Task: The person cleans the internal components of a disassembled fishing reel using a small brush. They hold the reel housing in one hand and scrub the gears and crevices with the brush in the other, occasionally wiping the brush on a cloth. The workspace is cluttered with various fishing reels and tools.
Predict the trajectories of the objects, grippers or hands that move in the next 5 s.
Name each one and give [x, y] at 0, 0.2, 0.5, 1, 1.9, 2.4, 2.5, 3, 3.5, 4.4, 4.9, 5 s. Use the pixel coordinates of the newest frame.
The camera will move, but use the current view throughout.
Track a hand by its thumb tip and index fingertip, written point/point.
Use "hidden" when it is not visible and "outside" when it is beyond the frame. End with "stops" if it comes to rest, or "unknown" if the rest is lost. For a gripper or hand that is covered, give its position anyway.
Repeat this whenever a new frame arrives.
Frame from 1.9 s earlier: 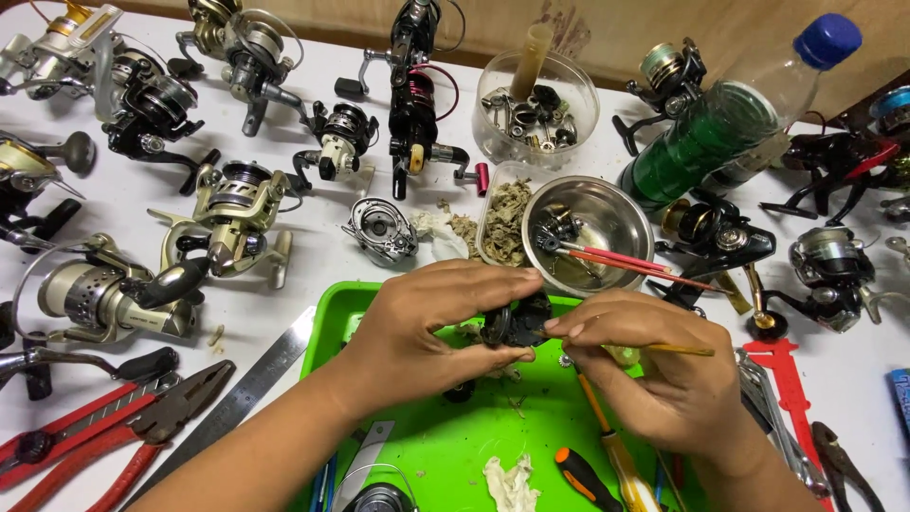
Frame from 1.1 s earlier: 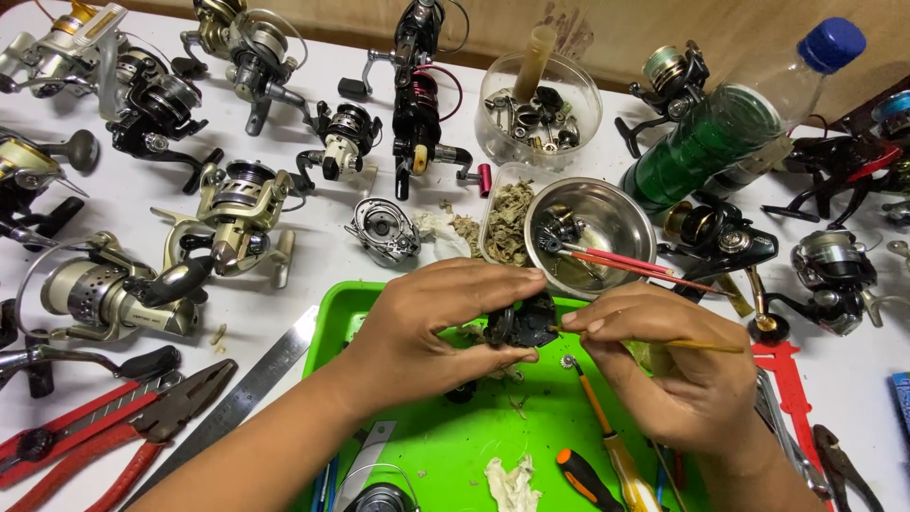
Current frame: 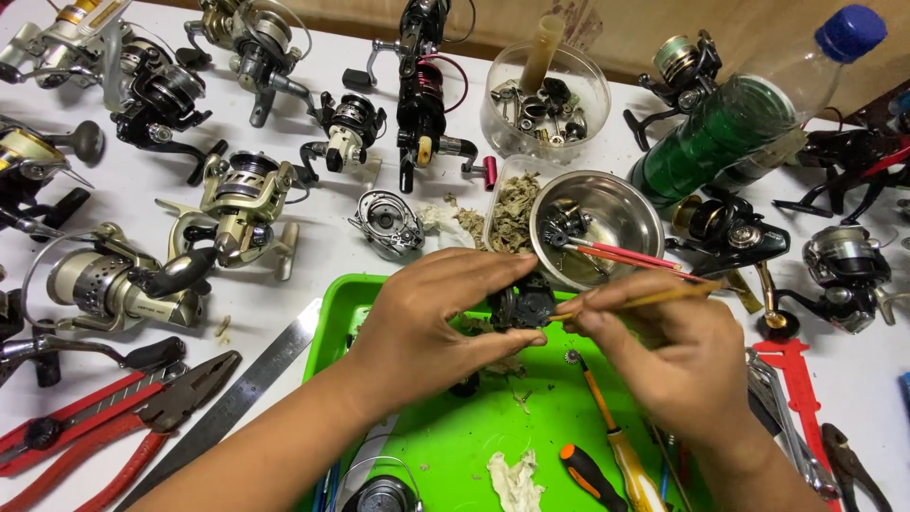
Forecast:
black reel housing: [522, 304] [522, 300] [501, 269] [475, 236] [475, 243] stops
thin wooden brush stick: [637, 302] [641, 278] [637, 273] [560, 312] [517, 315] [524, 304] [524, 304] [524, 304] [528, 311] [508, 304] stops
left hand: [541, 344]/[534, 268] [538, 341]/[532, 264] [520, 312]/[510, 228] [498, 263]/[473, 194] [499, 271]/[477, 201] stops
right hand: [583, 320]/[587, 307] [598, 298]/[609, 290] [600, 292]/[609, 281] [536, 337]/[523, 330] [501, 336]/[503, 340] [506, 324]/[513, 330] [505, 323]/[514, 330] [508, 314]/[518, 328] [512, 318]/[507, 323] [482, 327]/[508, 337] [490, 320]/[494, 323] [488, 327]/[501, 332]

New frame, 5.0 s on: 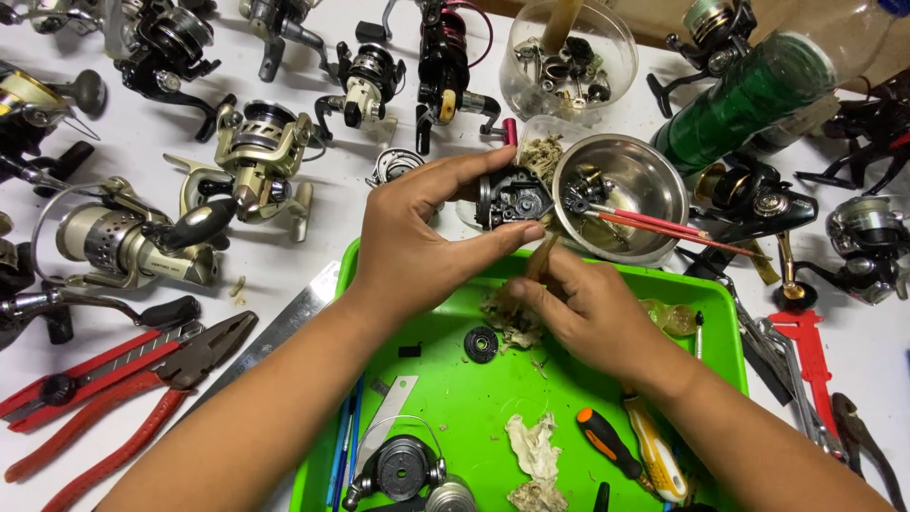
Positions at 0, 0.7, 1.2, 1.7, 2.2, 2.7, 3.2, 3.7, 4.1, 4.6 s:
black reel housing: [512, 199] [540, 234] [540, 239] [550, 247] stops
thin wooden brush stick: [535, 266] [717, 238] [687, 259] [663, 276] [665, 284] [658, 285] [645, 292] [666, 291] [662, 296] [659, 302]
left hand: [534, 230]/[512, 150] [551, 277]/[556, 199] [547, 278]/[558, 215] [548, 279]/[567, 224] [550, 282]/[566, 223] [551, 282]/[568, 223] [551, 285]/[560, 225] [553, 281]/[559, 222] stops
right hand: [512, 289]/[524, 294] [668, 253]/[672, 237] [630, 269]/[639, 260] [616, 272]/[616, 263] [619, 277]/[617, 272] [607, 281]/[616, 272] [593, 287]/[606, 279] [607, 284]/[626, 282] [606, 286]/[624, 281] [602, 291]/[620, 288]

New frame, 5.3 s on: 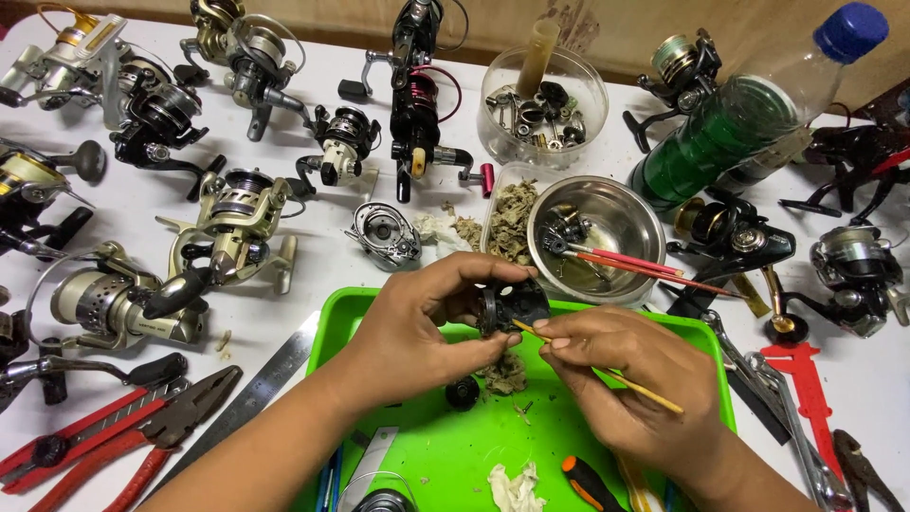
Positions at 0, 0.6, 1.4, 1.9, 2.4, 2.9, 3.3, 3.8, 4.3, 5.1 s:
black reel housing: [513, 306] [510, 301] [512, 305] [509, 298] [467, 241] [457, 236] [461, 243] stops
thin wooden brush stick: [597, 367] [606, 368] [601, 365] [612, 337] [602, 315] [535, 325] [519, 327] [521, 323] [523, 322] [547, 321]
left hand: [515, 338]/[524, 278] [511, 337]/[512, 273] [514, 337]/[518, 279] [511, 329]/[514, 268] [482, 274]/[458, 208] [476, 268]/[448, 201] [478, 273]/[455, 207] [479, 277]/[455, 210] stops
right hand: [546, 357]/[563, 358] [551, 355]/[577, 361] [551, 354]/[567, 356] [563, 342]/[580, 341] [564, 336]/[574, 307] [505, 348]/[503, 343] [496, 346]/[495, 349] [502, 334]/[505, 337] [509, 328]/[513, 335] [518, 335]/[531, 350]

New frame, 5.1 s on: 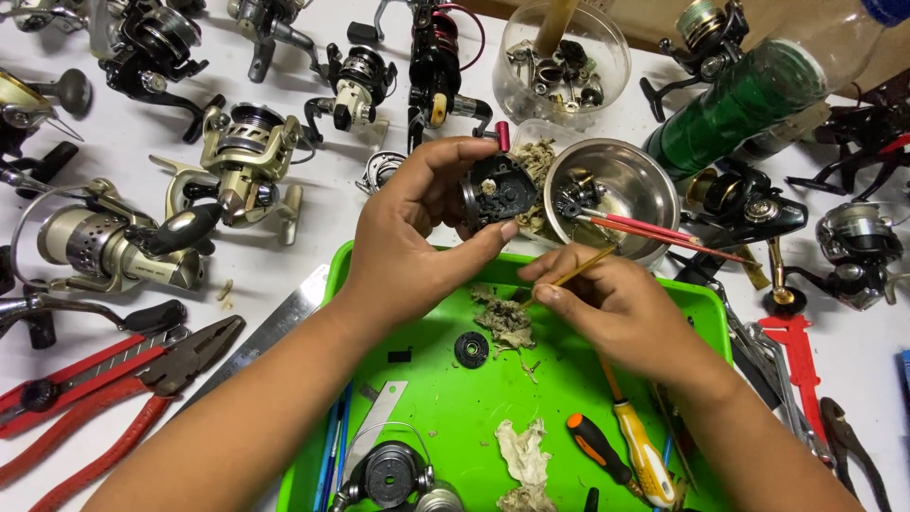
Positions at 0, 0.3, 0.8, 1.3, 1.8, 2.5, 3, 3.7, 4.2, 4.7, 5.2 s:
black reel housing: [499, 191] [499, 191] [501, 193] [504, 195] [508, 196] [533, 243] [535, 249] [543, 261] stops
thin wooden brush stick: [569, 276] [558, 298] [546, 295] [550, 277] [560, 277] [673, 281] [645, 297] [630, 307] [628, 304] [634, 301] [636, 306]
left hand: [513, 226]/[494, 153] [515, 226]/[495, 154] [516, 227]/[497, 154] [516, 232]/[498, 156] [520, 233]/[502, 160] [534, 277]/[545, 209] [538, 280]/[548, 216] [542, 297]/[556, 228] [542, 302]/[560, 237] [545, 301]/[552, 232] [543, 301]/[551, 232]
right hand: [538, 290]/[550, 305] [538, 325]/[531, 322] [529, 318]/[518, 323] [539, 291]/[527, 295] [540, 295]/[534, 290] [624, 274]/[624, 267] [611, 286]/[597, 280] [582, 302]/[587, 294] [579, 298]/[589, 292] [588, 299]/[595, 291] [587, 301]/[595, 294]

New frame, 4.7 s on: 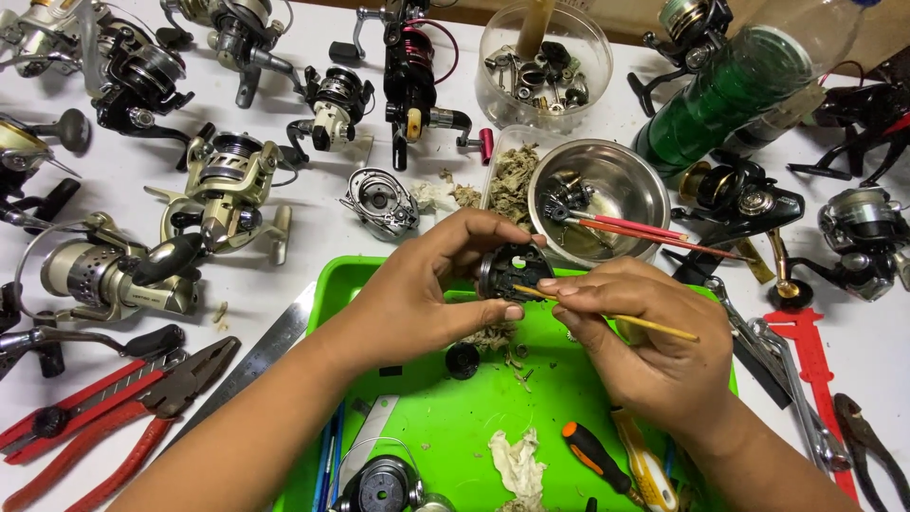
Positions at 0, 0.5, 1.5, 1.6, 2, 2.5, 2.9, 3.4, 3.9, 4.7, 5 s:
black reel housing: [516, 274] [515, 273] [515, 273] [515, 272] [514, 270] [515, 271] [500, 246] [449, 188] [455, 197] stops
thin wooden brush stick: [604, 311] [607, 316] [597, 322] [599, 318] [620, 306] [611, 312] [652, 291] [546, 298] [529, 295] [528, 283] [531, 280]
left hand: [518, 314]/[522, 244] [517, 313]/[522, 244] [517, 311]/[522, 242] [517, 311]/[522, 242] [516, 311]/[521, 239] [518, 312]/[523, 237] [509, 289]/[503, 213] [469, 224]/[430, 155] [474, 233]/[436, 163] stops
right hand: [559, 311]/[564, 303] [559, 313]/[564, 306] [554, 314]/[557, 308] [553, 313]/[561, 307] [575, 305]/[583, 298] [565, 309]/[571, 301] [612, 302]/[623, 288] [522, 320]/[512, 314] [507, 314]/[500, 313] [516, 294]/[515, 299] [517, 288]/[518, 296]

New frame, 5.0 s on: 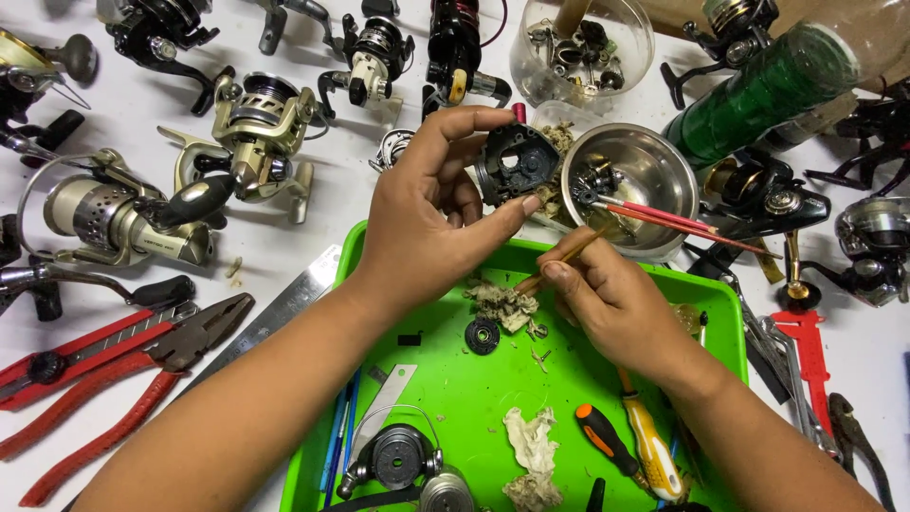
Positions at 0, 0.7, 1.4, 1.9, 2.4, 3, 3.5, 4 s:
black reel housing: [518, 161] [524, 172] [564, 249] stops
thin wooden brush stick: [564, 257] [614, 276] [664, 296] [651, 301] [654, 298] [657, 295] [660, 300] [661, 291]
left hand: [534, 203]/[504, 124] [536, 216]/[518, 134] [564, 291]/[576, 221] [560, 288]/[574, 224] [560, 288]/[574, 223] [559, 288]/[573, 221] stops
right hand: [550, 264]/[548, 272] [583, 287]/[575, 283] [611, 285]/[629, 277] [600, 286]/[620, 283] [605, 283]/[627, 282] [605, 281]/[623, 277] [606, 285]/[624, 281] [613, 275]/[629, 275]

